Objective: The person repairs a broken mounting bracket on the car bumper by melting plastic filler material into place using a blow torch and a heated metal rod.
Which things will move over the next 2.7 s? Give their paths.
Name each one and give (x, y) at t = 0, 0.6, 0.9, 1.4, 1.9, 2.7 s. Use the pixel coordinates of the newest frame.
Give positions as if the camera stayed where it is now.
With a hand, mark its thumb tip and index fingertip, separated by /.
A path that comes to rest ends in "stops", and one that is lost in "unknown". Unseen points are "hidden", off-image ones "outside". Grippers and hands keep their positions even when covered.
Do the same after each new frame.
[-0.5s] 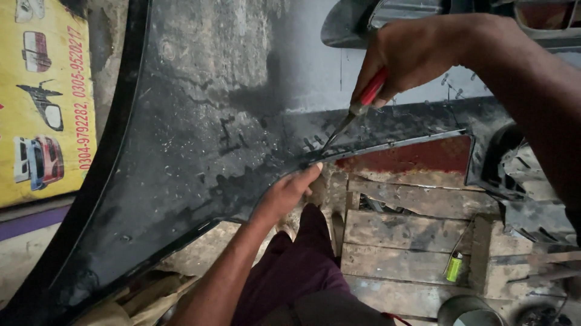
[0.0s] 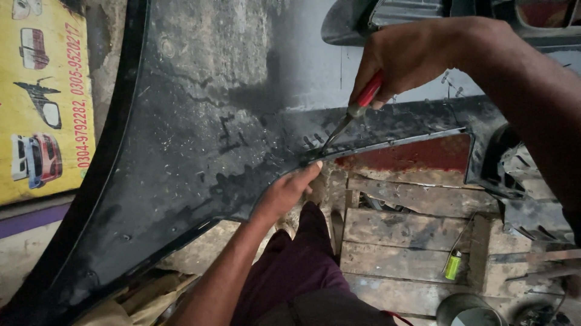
red-handled metal rod tool: (356, 109) (351, 110) (349, 111) (348, 113) (350, 115) (427, 195)
right hand: (376, 107)/(353, 104) (371, 106)/(347, 104) (370, 104)/(347, 104) (370, 105)/(349, 104) (372, 106)/(351, 106) (453, 220)/(434, 195)

